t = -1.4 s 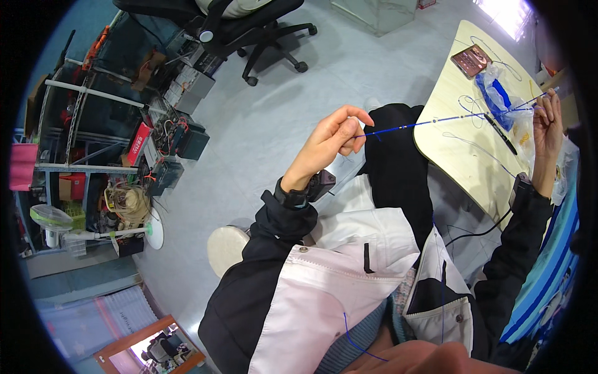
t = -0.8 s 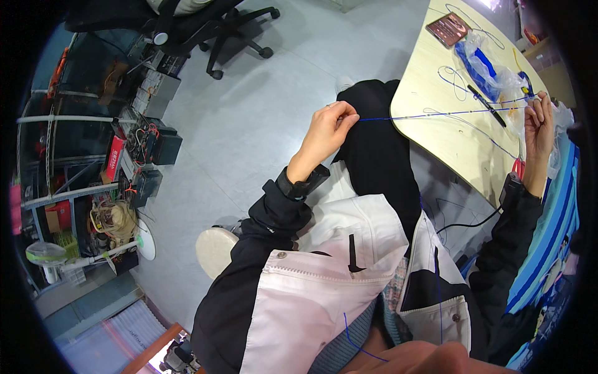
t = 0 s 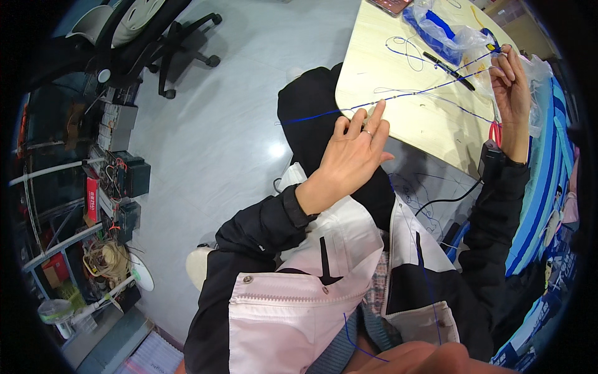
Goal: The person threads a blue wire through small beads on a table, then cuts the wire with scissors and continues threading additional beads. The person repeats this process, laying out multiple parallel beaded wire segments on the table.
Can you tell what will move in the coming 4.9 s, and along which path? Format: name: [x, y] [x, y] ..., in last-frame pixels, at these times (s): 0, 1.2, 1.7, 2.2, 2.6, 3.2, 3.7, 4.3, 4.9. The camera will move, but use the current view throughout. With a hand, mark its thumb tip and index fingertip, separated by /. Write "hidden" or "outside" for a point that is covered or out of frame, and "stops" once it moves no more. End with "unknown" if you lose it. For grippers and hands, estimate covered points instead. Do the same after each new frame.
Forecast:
blue beaded cord: [419, 93] [441, 86] [451, 83] [474, 62] [466, 96] [446, 106] [440, 108] [443, 102] [450, 82]
left hand: [382, 155]/[382, 124] [444, 141]/[442, 103] [464, 145]/[466, 104] [472, 84]/[470, 73] [455, 146]/[452, 146] [412, 168]/[412, 165] [406, 163]/[405, 162] [405, 153]/[404, 145] [446, 82]/[452, 81]
right hand: [511, 53]/[499, 44] [512, 53]/[504, 49] [512, 53]/[503, 49] [503, 61]/[489, 56] [488, 73]/[454, 67] [460, 79]/[439, 70] [457, 86]/[439, 74] [457, 90]/[441, 81] [456, 86]/[438, 74]

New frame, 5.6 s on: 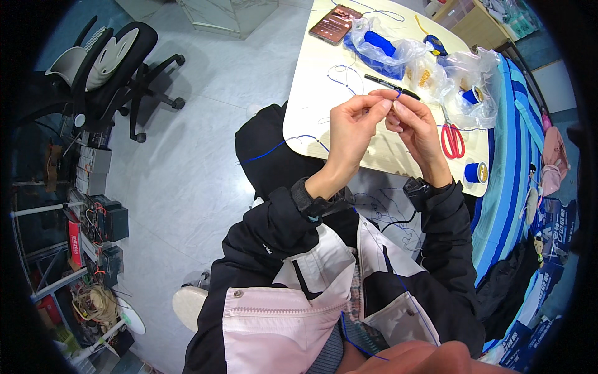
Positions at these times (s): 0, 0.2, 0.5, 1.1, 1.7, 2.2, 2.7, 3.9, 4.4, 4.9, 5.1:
blue beaded cord: [392, 101] [394, 101] [394, 100] [390, 107] [409, 97] [435, 19] [407, 24] [373, 130] [384, 117] [376, 108] [352, 87]
left hand: [386, 103]/[393, 106] [386, 103]/[390, 106] [387, 101]/[389, 103] [367, 124]/[369, 129] [387, 184]/[390, 182] [380, 249]/[403, 247] [373, 275]/[390, 274] [423, 122]/[417, 122] [441, 84]/[435, 92] [431, 19]/[430, 25] outside
right hand: [396, 103]/[376, 92] [398, 99]/[378, 92] [399, 97]/[385, 92] [436, 77]/[425, 78] [422, 95]/[415, 98] outside [433, 8]/[435, 8] [470, 106]/[460, 118] [501, 63]/[501, 80] [417, 117]/[410, 96] [335, 140]/[318, 135]

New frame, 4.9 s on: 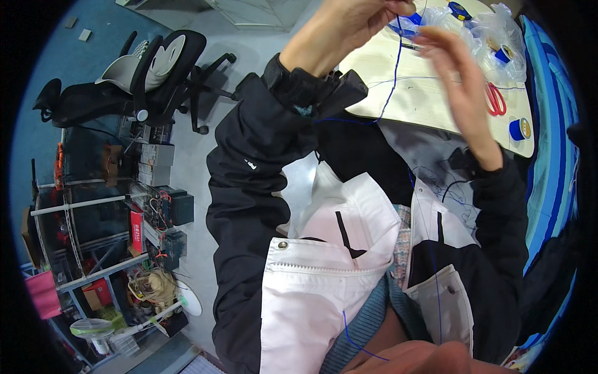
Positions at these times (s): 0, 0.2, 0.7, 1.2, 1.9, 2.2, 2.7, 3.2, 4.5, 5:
blue beaded cord: [399, 54] [379, 44] [354, 94] [355, 101] [354, 88] [447, 119] [407, 74] [397, 84] [400, 83] [408, 85]
left hand: outside outside outside outside [389, 52]/[388, 58] [442, 111]/[437, 119] [403, 98]/[406, 99] [406, 111]/[407, 110] [409, 110]/[407, 115] [415, 98]/[415, 108]
right hand: [433, 56]/[426, 43] [378, 93]/[364, 92] [367, 169]/[345, 155] [368, 180]/[342, 165] [447, 55]/[439, 68] [476, 113]/[470, 122] [492, 139]/[491, 141] [490, 138]/[491, 139] [430, 135]/[429, 128] [405, 112]/[397, 111]

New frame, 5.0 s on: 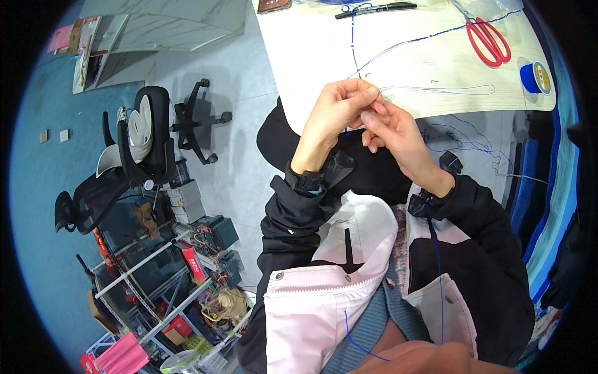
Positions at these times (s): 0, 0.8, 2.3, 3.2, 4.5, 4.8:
left hand: [374, 89]/[379, 101] [371, 86]/[378, 95] [369, 103]/[369, 109] [373, 102]/[370, 104] stops
right hand: [366, 114]/[359, 111] [366, 114]/[358, 111] [478, 86]/[482, 83] [486, 87]/[486, 81] [494, 89]/[497, 85] [497, 86]/[500, 84]

